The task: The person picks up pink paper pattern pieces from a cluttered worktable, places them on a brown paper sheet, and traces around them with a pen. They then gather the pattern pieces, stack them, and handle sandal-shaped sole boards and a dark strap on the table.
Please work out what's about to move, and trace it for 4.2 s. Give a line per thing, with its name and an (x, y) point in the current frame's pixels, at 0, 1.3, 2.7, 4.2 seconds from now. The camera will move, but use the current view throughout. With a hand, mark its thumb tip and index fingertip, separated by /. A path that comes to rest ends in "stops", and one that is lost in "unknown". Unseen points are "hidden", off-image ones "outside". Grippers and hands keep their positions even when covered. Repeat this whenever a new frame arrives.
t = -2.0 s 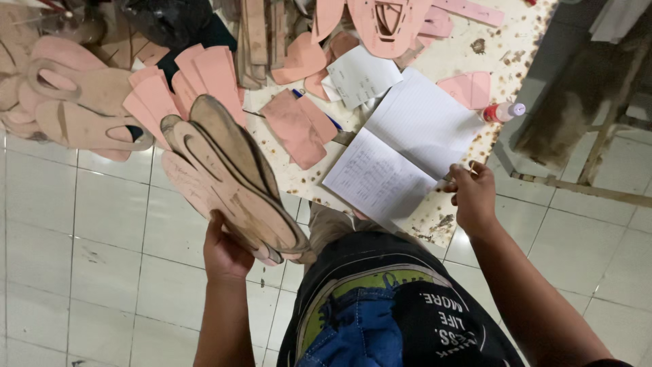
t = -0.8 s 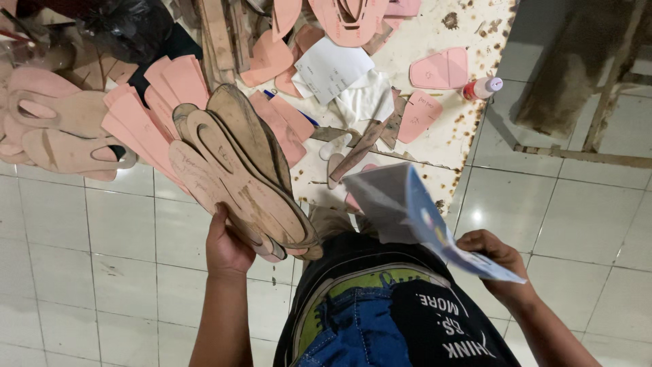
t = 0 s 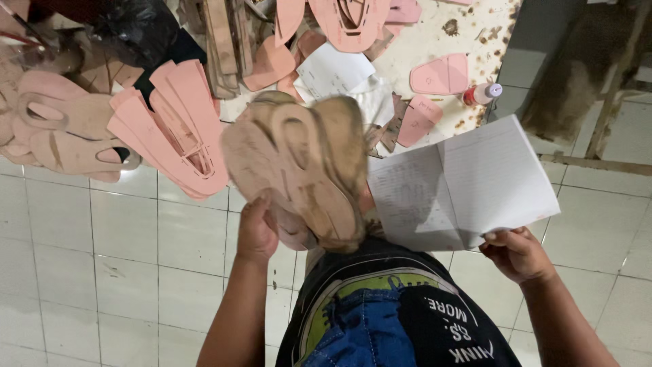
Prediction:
blue-covered notebook: (458, 189) (440, 180) stops
stack of worn brown sole boards: (301, 168) (356, 164) (236, 176) (236, 176)
stack of large pink U-shaped patterns: (173, 127) (179, 130) (260, 203) (343, 121)
wide dark strap: (181, 53) (181, 53) (181, 53) (262, 128)
left hand: (259, 194)/(270, 184) (272, 165)/(255, 150) (250, 192)/(247, 167) (261, 164)/(257, 141)
right hand: (487, 233)/(493, 237) (378, 165)/(376, 158) (316, 182)/(320, 183) (298, 144)/(303, 143)

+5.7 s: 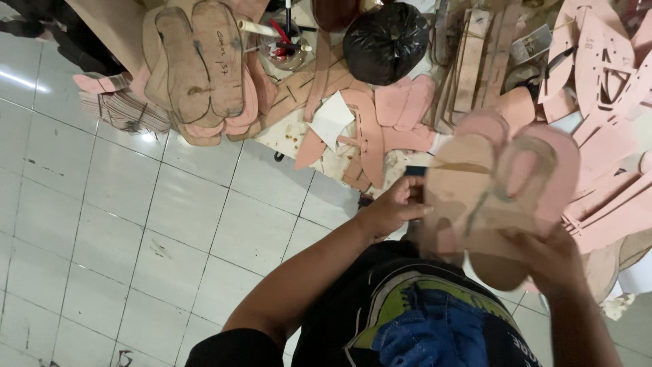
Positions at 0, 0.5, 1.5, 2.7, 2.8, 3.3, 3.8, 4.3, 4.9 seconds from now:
wide dark strap: (416, 175) (416, 178) (494, 194) stops
stack of tan and pink sole boards: (497, 199) (511, 181) (197, 84) (203, 77) (203, 77) (199, 68) (213, 83) stops
small pink notched pattern piece: (261, 84) (261, 84) (261, 84) (261, 84) (261, 84) (261, 84) (261, 84) (263, 88) (305, 142)
left hand: (427, 209)/(426, 181) (415, 210)/(412, 181) (187, 113)/(171, 103) (289, 112)/(283, 94) (289, 112)/(287, 95) (282, 108)/(282, 98) (256, 134)/(229, 101) (254, 143)/(231, 106) (252, 141)/(231, 104)
right hand: (513, 234)/(510, 222) (517, 230)/(507, 218) (449, 217)/(459, 215) (365, 195)/(401, 172) (366, 196)/(400, 172) (366, 194)/(398, 172) (315, 151)/(321, 135) (272, 101)/(273, 107) (338, 145)/(336, 138)

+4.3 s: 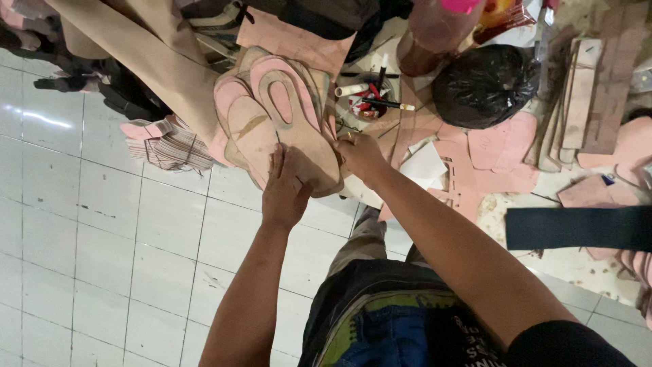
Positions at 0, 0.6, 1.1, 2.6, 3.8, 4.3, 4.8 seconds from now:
stack of tan and pink sole boards: (275, 127) (277, 129) (276, 124) (258, 124) stops
small pink notched pattern piece: (336, 138) (389, 192) (407, 189) (292, 138) stops
pink A-shaped slotted pattern: (453, 171) (453, 171) (453, 171) (447, 172) (355, 181) (351, 179) (361, 182)
left hand: (314, 184)/(289, 149) (311, 181)/(287, 146) (307, 175)/(291, 148) (379, 190)/(370, 183) (306, 196)/(310, 202) (301, 194)/(307, 199) (312, 194)/(316, 200)
right hand: (331, 141)/(331, 144) (409, 182)/(403, 172) (430, 193)/(427, 188) (441, 218)/(462, 218) (452, 223)/(472, 203) (430, 221)/(460, 200) (431, 240)/(465, 218)

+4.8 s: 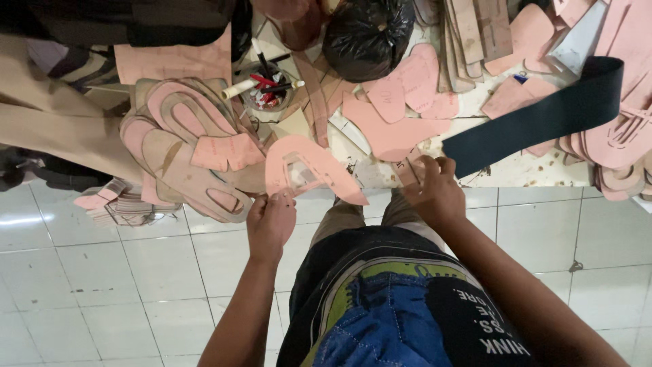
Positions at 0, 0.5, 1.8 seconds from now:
pink A-shaped slotted pattern: (306, 168) (316, 167) (323, 151)
brown slotted cardboard strip: (410, 171) (416, 144) (307, 190)
wide pink winged pattern piece: (395, 131) (436, 113) (422, 156)
left hand: (274, 196)/(281, 200) (295, 194)/(300, 180) (307, 202)/(307, 176)
right hand: (403, 193)/(425, 160) (463, 188)/(459, 180) (438, 162)/(442, 162)

